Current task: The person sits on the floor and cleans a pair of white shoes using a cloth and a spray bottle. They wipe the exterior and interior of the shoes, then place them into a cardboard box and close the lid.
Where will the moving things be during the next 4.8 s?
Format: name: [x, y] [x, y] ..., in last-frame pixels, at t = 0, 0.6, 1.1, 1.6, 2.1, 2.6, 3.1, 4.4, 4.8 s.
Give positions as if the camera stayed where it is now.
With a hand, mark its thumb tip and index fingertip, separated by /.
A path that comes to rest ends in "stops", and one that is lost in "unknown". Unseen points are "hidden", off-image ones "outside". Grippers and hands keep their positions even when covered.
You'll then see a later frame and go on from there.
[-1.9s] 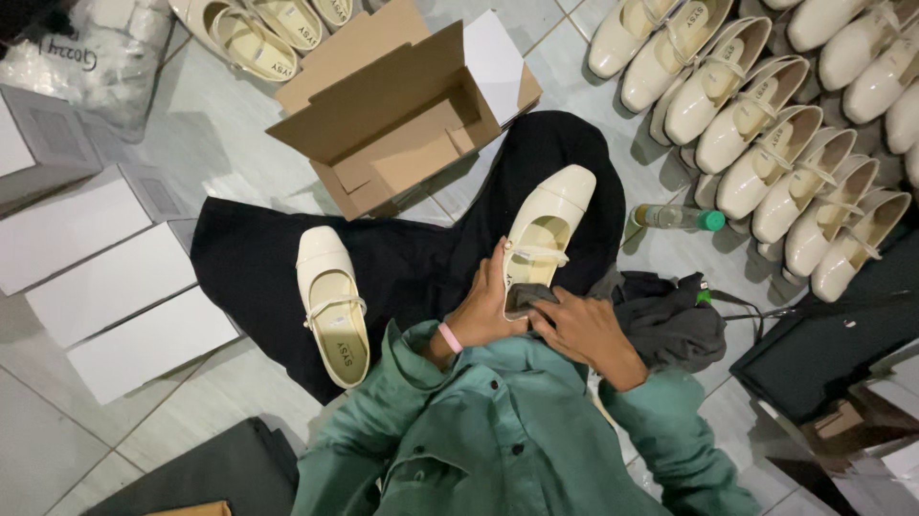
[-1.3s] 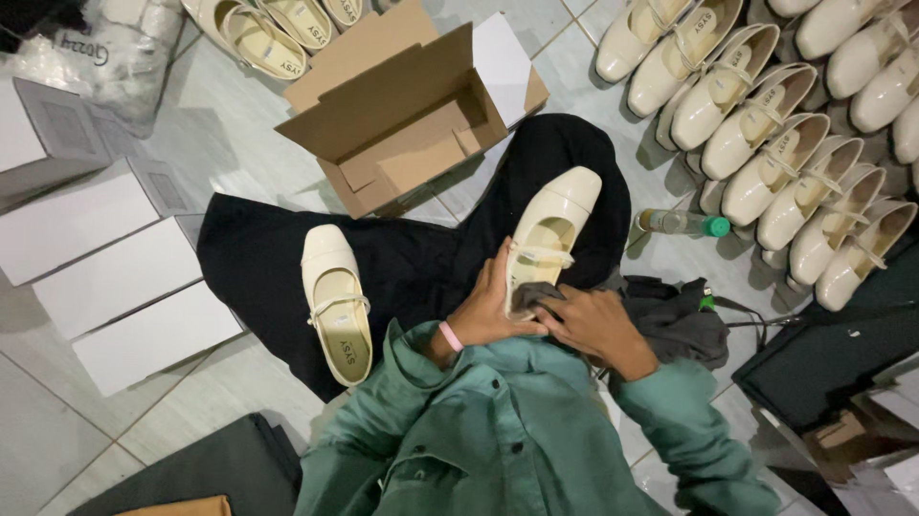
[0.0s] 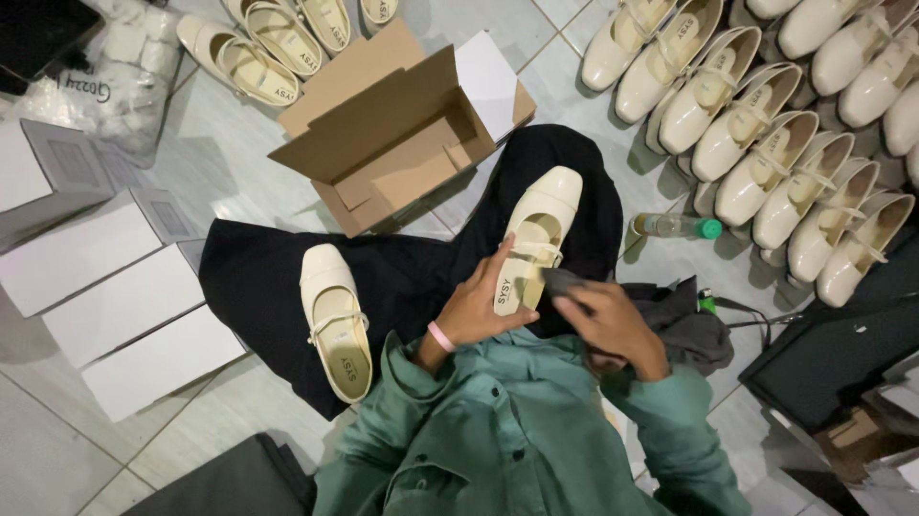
cream Mary Jane shoe: [536, 238] [535, 241] [537, 241] [534, 246] [525, 248] [528, 249] [544, 250] [557, 237] [549, 232]
dark gray cloth: [563, 284] [535, 255] [548, 239] [536, 257] [737, 267] [710, 245] [690, 280] [580, 261] [551, 244]
clear bottle with green cap: [676, 226] [676, 226] [676, 226] [676, 226] [676, 226] [675, 224] [729, 250] [699, 224] [699, 224]
left hand: [532, 320]/[506, 240] [519, 274]/[515, 268] [516, 282]/[514, 266] [518, 281]/[516, 266] [522, 286]/[509, 266] [519, 289]/[511, 268] [522, 276]/[524, 227] [520, 289]/[534, 279] [516, 291]/[531, 282]
right hand: [566, 302]/[577, 303] [540, 276]/[541, 263] [542, 270]/[544, 258] [542, 275]/[541, 262] [693, 254]/[735, 257] [671, 226]/[712, 234] [742, 266]/[721, 240] [573, 288]/[578, 270] [552, 274]/[551, 253]

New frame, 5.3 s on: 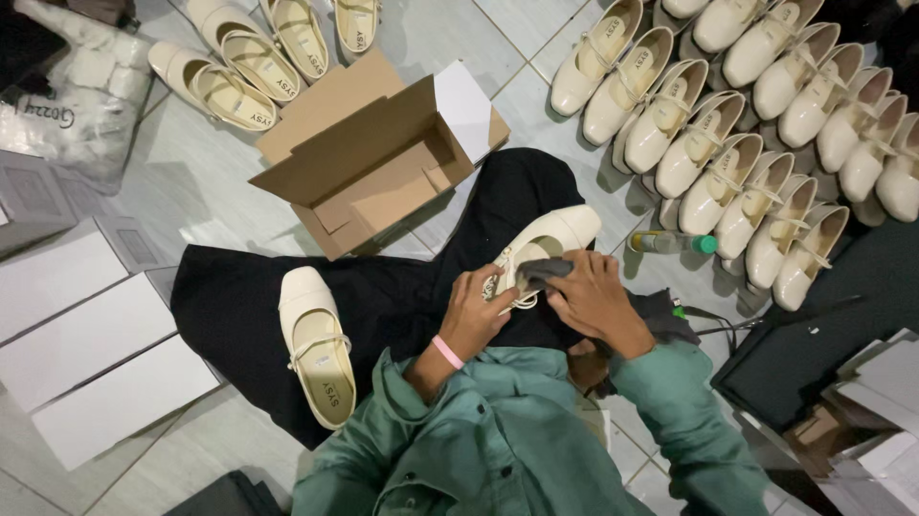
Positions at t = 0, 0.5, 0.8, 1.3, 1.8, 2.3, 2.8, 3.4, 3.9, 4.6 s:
cream Mary Jane shoe: [540, 254] [531, 246] [533, 242] [532, 240] [540, 240] [542, 240] [539, 232] [542, 231] [545, 256] [517, 244]
dark gray cloth: [544, 269] [542, 244] [548, 243] [534, 242] [563, 262] [550, 242] [542, 236] [545, 229] [735, 281] [684, 239]
clear bottle with green cap: [672, 242] [672, 242] [672, 242] [672, 242] [672, 242] [672, 242] [672, 242] [672, 242] [672, 242] [661, 224]
left hand: [504, 311]/[517, 290] [506, 304]/[519, 283] [508, 303]/[520, 287] [511, 311]/[512, 285] [512, 302]/[510, 281] [525, 295]/[528, 281] [526, 298]/[530, 278] [529, 293]/[535, 274] [520, 279]/[506, 242] [490, 272]/[518, 256]
right hand: [545, 293]/[540, 274] [543, 283]/[546, 268] [541, 273]/[545, 260] [534, 266]/[536, 253] [569, 288]/[567, 281] [546, 267]/[552, 260] [544, 255]/[549, 250] [549, 256]/[557, 255] [701, 268]/[721, 277] [671, 220]/[702, 228]

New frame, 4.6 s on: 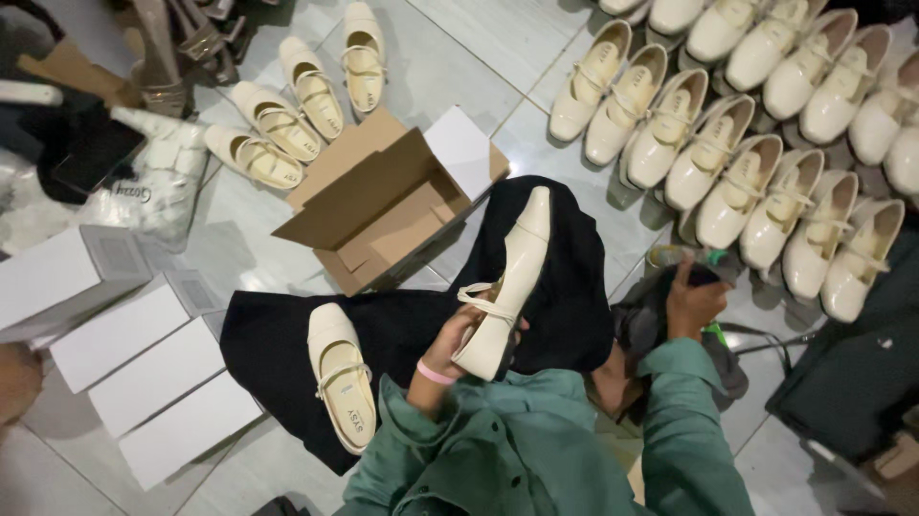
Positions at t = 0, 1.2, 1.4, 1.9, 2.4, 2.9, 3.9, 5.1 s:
cream Mary Jane shoe: [508, 284] [441, 311] [446, 327] [487, 329] stops
dark gray cloth: [707, 274] [677, 236] [667, 275] [566, 308] [527, 314] [508, 347] [524, 326] [510, 324]
clear bottle with green cap: [678, 258] [635, 241] [632, 263] [639, 259] stops
left hand: [480, 311]/[511, 296] [418, 396]/[415, 272] [422, 395]/[442, 291] [470, 375]/[471, 329] [478, 385]/[471, 341] [478, 392]/[469, 339] [481, 393]/[474, 338] [483, 398]/[474, 338]
right hand: [689, 254]/[727, 261] [660, 219]/[694, 228] [654, 277]/[677, 266] [557, 327]/[563, 325] [538, 339]/[540, 331] [527, 357]/[520, 348] [540, 341]/[543, 337] [528, 338]/[502, 325]

